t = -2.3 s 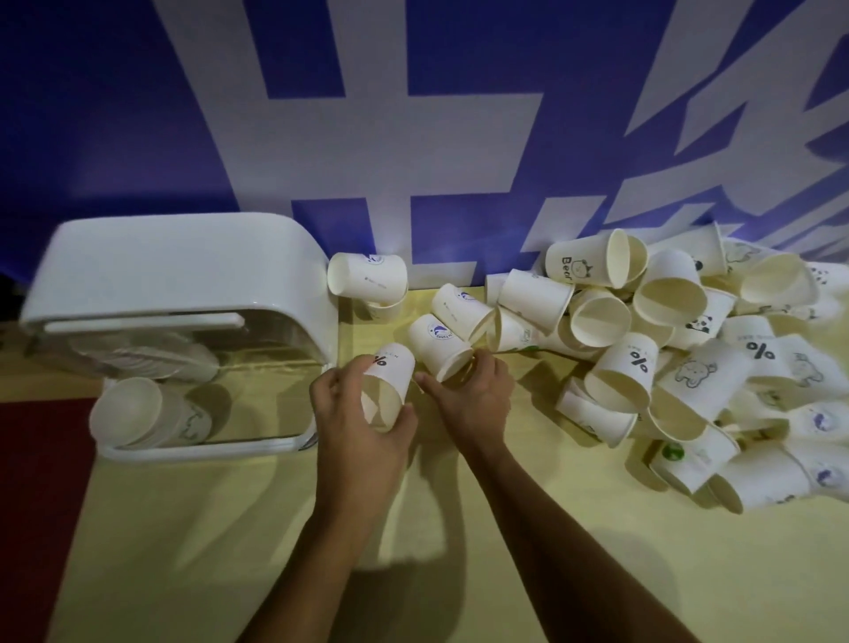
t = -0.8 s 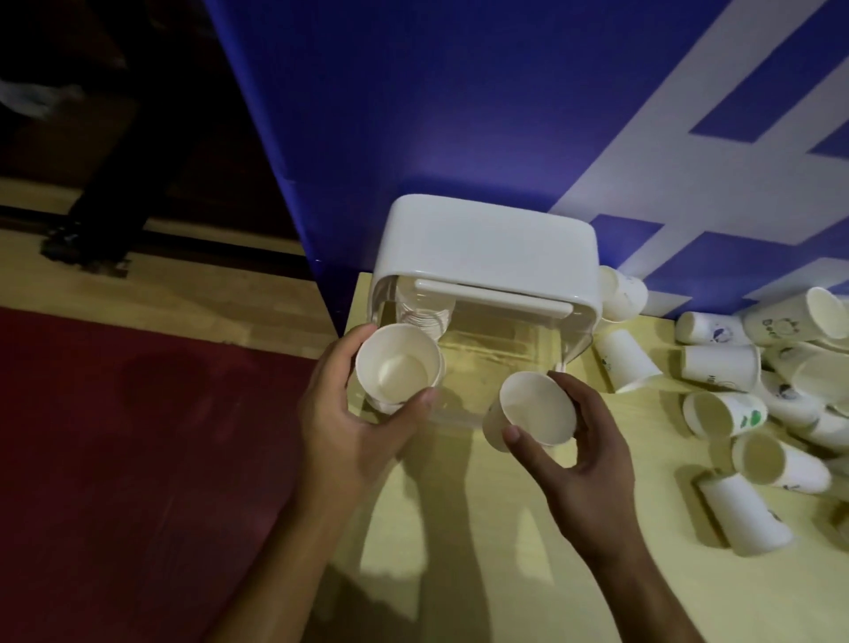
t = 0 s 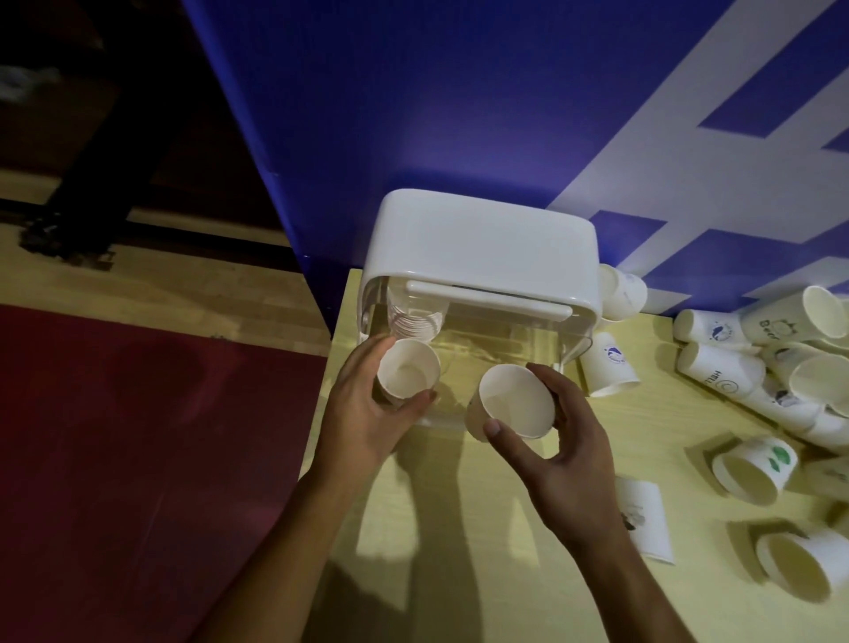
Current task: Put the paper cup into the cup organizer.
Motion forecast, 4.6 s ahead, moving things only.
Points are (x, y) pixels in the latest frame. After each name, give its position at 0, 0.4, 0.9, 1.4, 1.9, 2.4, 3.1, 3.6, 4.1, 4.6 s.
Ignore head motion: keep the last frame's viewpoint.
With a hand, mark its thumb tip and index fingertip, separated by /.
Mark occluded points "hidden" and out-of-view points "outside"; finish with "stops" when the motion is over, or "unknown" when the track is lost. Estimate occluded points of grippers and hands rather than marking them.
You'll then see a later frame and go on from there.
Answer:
white paper cup with blue logo: (511, 404) (467, 361) (421, 362) (413, 371) (407, 371) (407, 371) (407, 371) (407, 371) (407, 371) hidden
white paper cup with small dark print: (643, 520) (643, 520) (643, 520) (643, 520) (643, 520) (614, 465) (734, 439) (661, 433) (496, 441) (385, 370)
white paper cup with blue logo: (608, 365) (608, 365) (608, 365) (608, 365) (608, 365) (608, 365) (608, 365) (622, 383) (597, 428) (500, 427)
left hand: (434, 396)/(401, 338) (388, 356)/(381, 323) (382, 354)/(399, 328) (381, 361)/(391, 336) (397, 393)/(394, 368) (558, 517)/(534, 445) (678, 471)/(635, 407) (632, 463)/(571, 396) (497, 454)/(440, 385) (421, 401)/(369, 324)
right hand: (489, 424)/(522, 370) (437, 385)/(481, 330) (390, 386)/(431, 334) (383, 399)/(430, 339) (487, 430)/(523, 392) (575, 460)/(583, 443) (617, 393)/(662, 383) (630, 396)/(668, 376) (623, 458)/(642, 402) (491, 458)/(520, 396)

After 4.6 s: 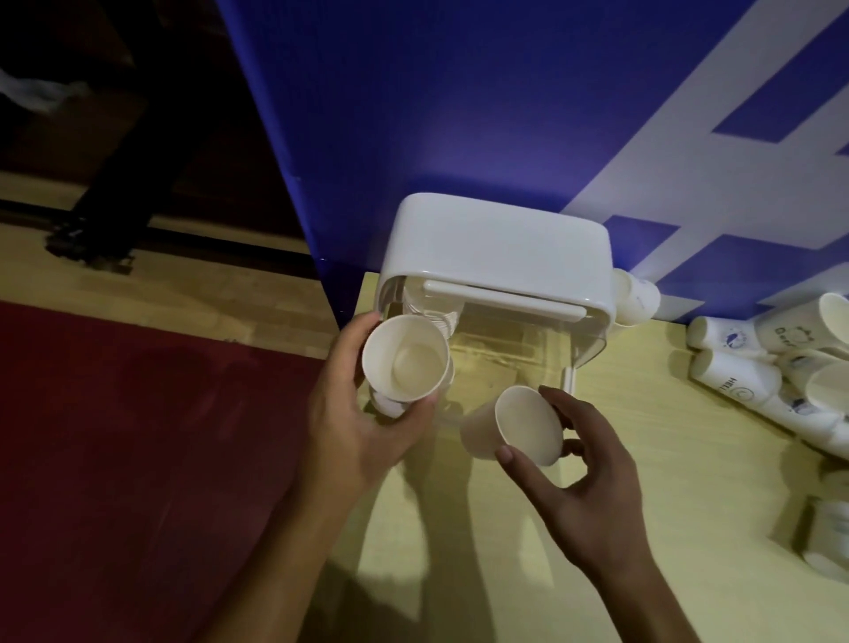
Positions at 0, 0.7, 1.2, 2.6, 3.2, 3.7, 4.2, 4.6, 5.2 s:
white paper cup with small dark print: (405, 362) (422, 366) (421, 366) hidden hidden hidden hidden hidden hidden
white paper cup with blue logo: (513, 427) (511, 417) (486, 360) (429, 364) stops
white paper cup with blue logo: (635, 296) (635, 296) (635, 296) (635, 296) (617, 291) (737, 397) (699, 439) (698, 444) (567, 441)
white paper cup: (607, 322) (607, 322) (607, 322) (607, 322) (607, 322) (607, 322) (619, 317) (664, 399) (422, 390)
left hand: (437, 396)/(388, 320) (443, 387)/(414, 328) (401, 356)/(393, 320) (393, 363)/(392, 346) (632, 434)/(624, 411) (667, 366)/(620, 309) (664, 329)/(617, 298) (733, 418)/(647, 357) (464, 421)/(395, 352)
right hand: (506, 453)/(534, 395) (504, 440)/(533, 386) (465, 382)/(507, 330) (489, 413)/(509, 377) (600, 315)/(620, 263) (723, 402)/(748, 398) (686, 461)/(697, 402) (677, 454)/(696, 411) (544, 482)/(573, 420)

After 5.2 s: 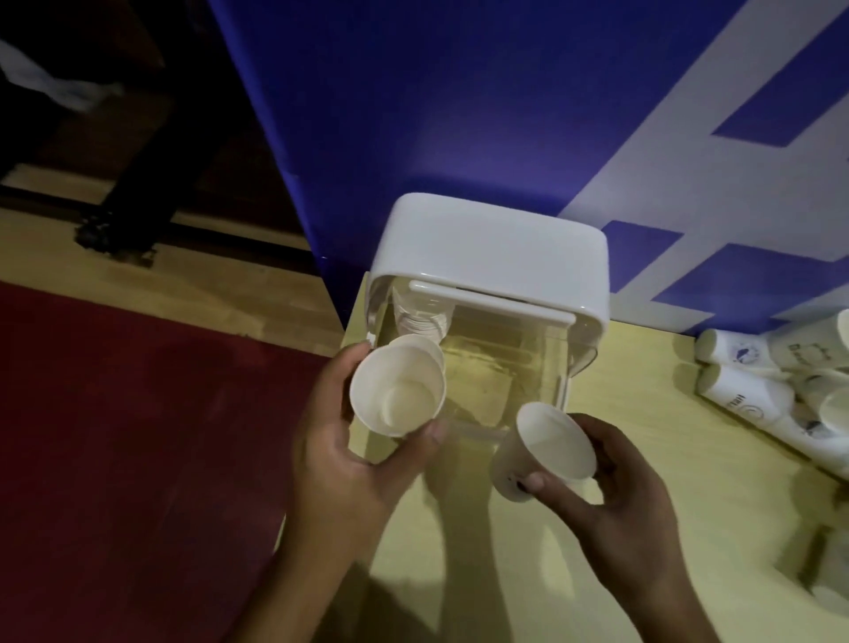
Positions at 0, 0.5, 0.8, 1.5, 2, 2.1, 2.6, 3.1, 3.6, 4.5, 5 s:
white paper cup with blue logo: (541, 451) (479, 414) (476, 404) (416, 345) (409, 362) stops
white paper cup: (398, 391) (406, 349) (405, 359) hidden hidden hidden hidden hidden hidden hidden hidden
white paper cup with green leaves: (833, 570) (833, 570) (833, 570) (833, 570) (833, 570) (833, 570) (833, 570) (833, 570) (834, 564) (733, 486) (523, 438)
white paper cup with cartoon animal: outside outside outside outside outside outside outside outside outside outside (663, 443)
left hand: (433, 425)/(369, 351) (436, 381)/(396, 309) (432, 383)/(402, 323) (364, 341)/(379, 307) (377, 352)/(397, 328) (377, 354)/(395, 327) (379, 379)/(382, 355) outside/(846, 501) outside (783, 510)/(749, 450) (570, 465)/(512, 382)
right hand: (517, 493)/(551, 430) (472, 444)/(498, 391) (463, 435)/(495, 380) (390, 378)/(445, 321) (387, 385)/(432, 339) (388, 386)/(433, 337) (453, 414)/(487, 371) outside outside outside (667, 428)/(696, 374)

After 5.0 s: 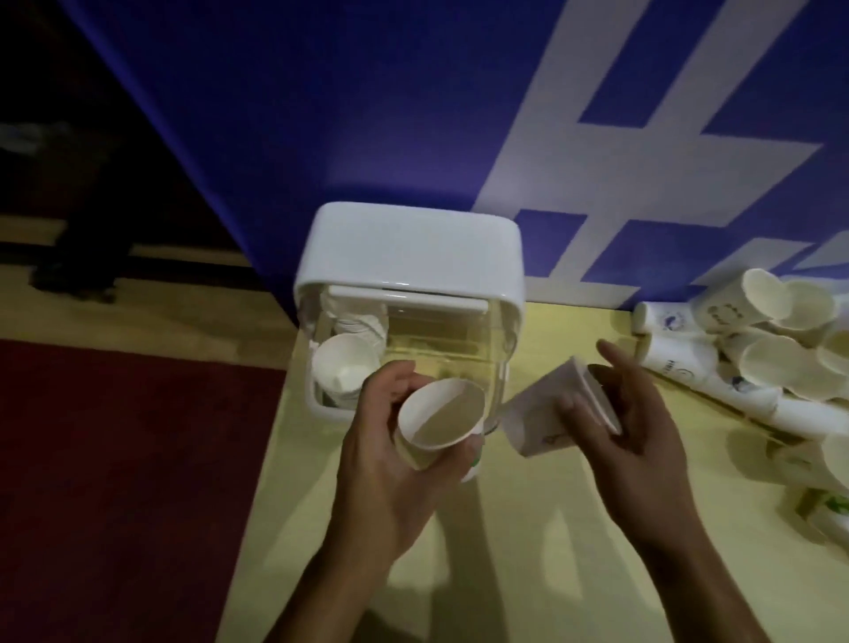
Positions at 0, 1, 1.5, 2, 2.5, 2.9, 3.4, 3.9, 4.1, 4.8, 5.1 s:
white paper cup with green leaves: (442, 422) (321, 352) (339, 364) (311, 364) hidden hidden hidden hidden hidden hidden hidden
white paper cup with cartoon animal: (560, 408) (410, 394) (408, 378) (347, 334) (338, 354) (341, 362) stops
left hand: (480, 441)/(424, 369) (357, 374)/(313, 314) (370, 386)/(334, 325) (280, 342)/(298, 309) (303, 346)/(323, 324) (311, 354)/(325, 328) (302, 364)/(297, 332) (738, 459)/(744, 428) outside outside/(845, 482) outside
right hand: (563, 395)/(593, 342) (381, 426)/(431, 354) (380, 413)/(433, 340) (312, 375)/(376, 300) (306, 390)/(358, 326) (314, 392)/(359, 330) (378, 389)/(419, 344) (747, 489)/(774, 458) outside outside outside

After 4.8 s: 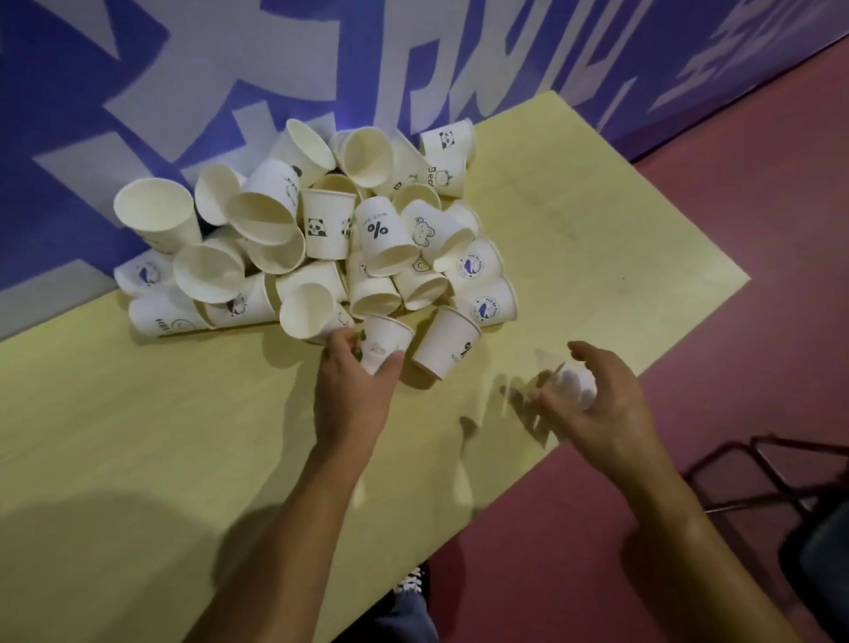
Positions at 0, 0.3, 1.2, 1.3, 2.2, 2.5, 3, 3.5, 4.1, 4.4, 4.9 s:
white paper cup with round green logo: (383, 343) (362, 368) (176, 474) (113, 505) outside outside outside outside hidden hidden hidden
white paper cup with percent sign: (568, 388) (582, 397) (369, 413) (310, 430) outside outside outside outside outside outside outside
left hand: (399, 350)/(352, 332) (378, 378)/(331, 331) (202, 505)/(113, 452) (132, 536)/(43, 488) outside outside outside outside outside outside outside
right hand: (532, 394)/(567, 348) (557, 435)/(585, 374) (370, 444)/(389, 391) (305, 467)/(321, 401) outside outside outside outside outside outside outside

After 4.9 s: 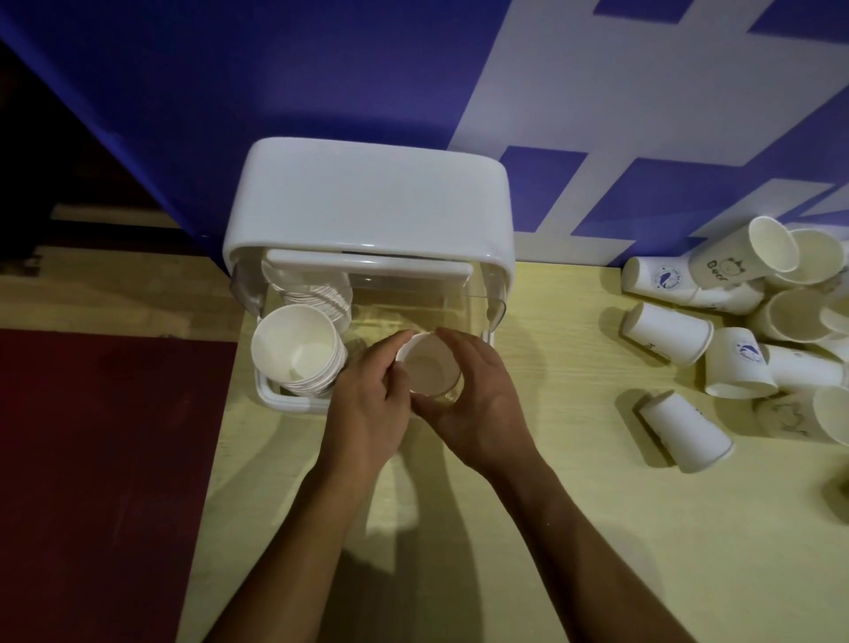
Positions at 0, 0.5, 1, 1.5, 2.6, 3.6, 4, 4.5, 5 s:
white paper cup with blue logo: (687, 431) (687, 431) (683, 449) (725, 399) (417, 400) (430, 370) hidden hidden hidden
white paper cup with line drawing: (805, 415) (805, 415) (805, 415) (814, 417) (546, 425) (519, 376) (444, 360) (433, 368) (430, 368)
left hand: (396, 362)/(412, 327) (521, 395)/(521, 357) (691, 456)/(744, 433) (786, 426)/(741, 362) (459, 437)/(404, 356) (434, 383)/(397, 324) (398, 352)/(416, 320) (394, 361)/(411, 335) (403, 373)/(403, 338)
right hand: (403, 394)/(439, 335) (542, 426)/(572, 378) (841, 473)/outside (804, 427)/outside (527, 476)/(568, 391) (496, 417)/(543, 344) (417, 396)/(463, 330) (411, 401)/(449, 340) (434, 401)/(477, 344)

